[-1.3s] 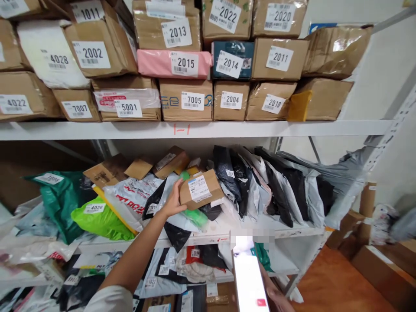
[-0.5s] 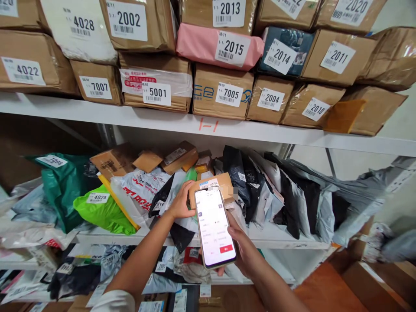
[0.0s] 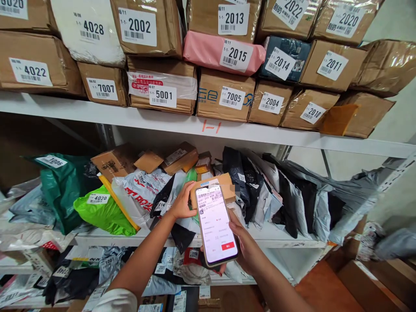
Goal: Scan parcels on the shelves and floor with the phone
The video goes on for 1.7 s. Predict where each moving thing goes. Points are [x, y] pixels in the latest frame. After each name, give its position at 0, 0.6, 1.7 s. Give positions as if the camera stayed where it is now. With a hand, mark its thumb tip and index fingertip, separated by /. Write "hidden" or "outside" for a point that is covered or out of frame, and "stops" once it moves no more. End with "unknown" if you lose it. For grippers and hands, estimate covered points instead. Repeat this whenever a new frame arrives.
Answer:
smartphone: [216, 224] [215, 224] [227, 227]
right hand: [226, 222]/[219, 203] [214, 254]/[218, 207] [233, 261]/[233, 210]

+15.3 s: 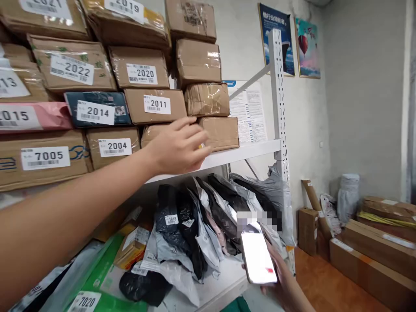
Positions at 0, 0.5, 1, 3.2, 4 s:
smartphone: [257, 254] [212, 193] hidden hidden hidden
yellow padded envelope: [197, 144] [197, 144] [197, 144] hidden outside
left hand: [203, 159]/[207, 151] [141, 233]/[147, 229] [128, 266]/[127, 262] unknown
right hand: [263, 245]/[256, 236] [213, 184]/[212, 189] [215, 174]/[217, 177] unknown

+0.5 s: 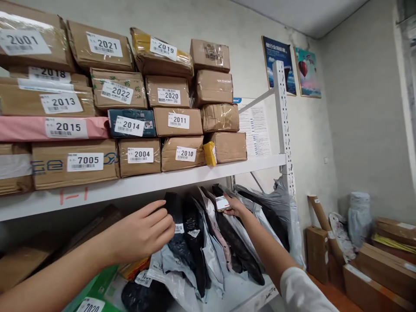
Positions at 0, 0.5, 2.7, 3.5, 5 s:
yellow padded envelope: [210, 153] [210, 153] hidden outside outside
left hand: [167, 232]/[170, 230] [157, 260]/[155, 257] unknown
right hand: [223, 194]/[221, 199] [228, 184]/[229, 187] unknown

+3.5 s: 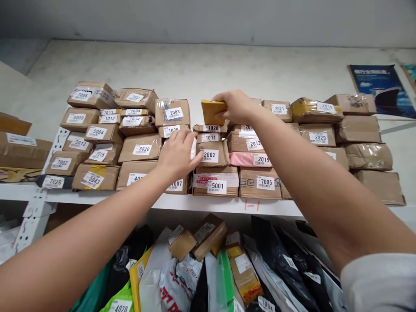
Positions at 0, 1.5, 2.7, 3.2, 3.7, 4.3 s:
yellow padded envelope: [213, 112] [226, 100] [220, 118] [223, 116] [231, 120] [222, 121]
flat cardboard box labeled 1028: [211, 128] [171, 78] hidden [179, 92] stops
left hand: [199, 158]/[198, 143] [154, 95]/[148, 70] unknown
right hand: [221, 118]/[211, 108] [239, 105]/[233, 91] [230, 127]/[226, 109] [224, 127]/[224, 115] [233, 131]/[234, 114] [228, 137]/[228, 115]

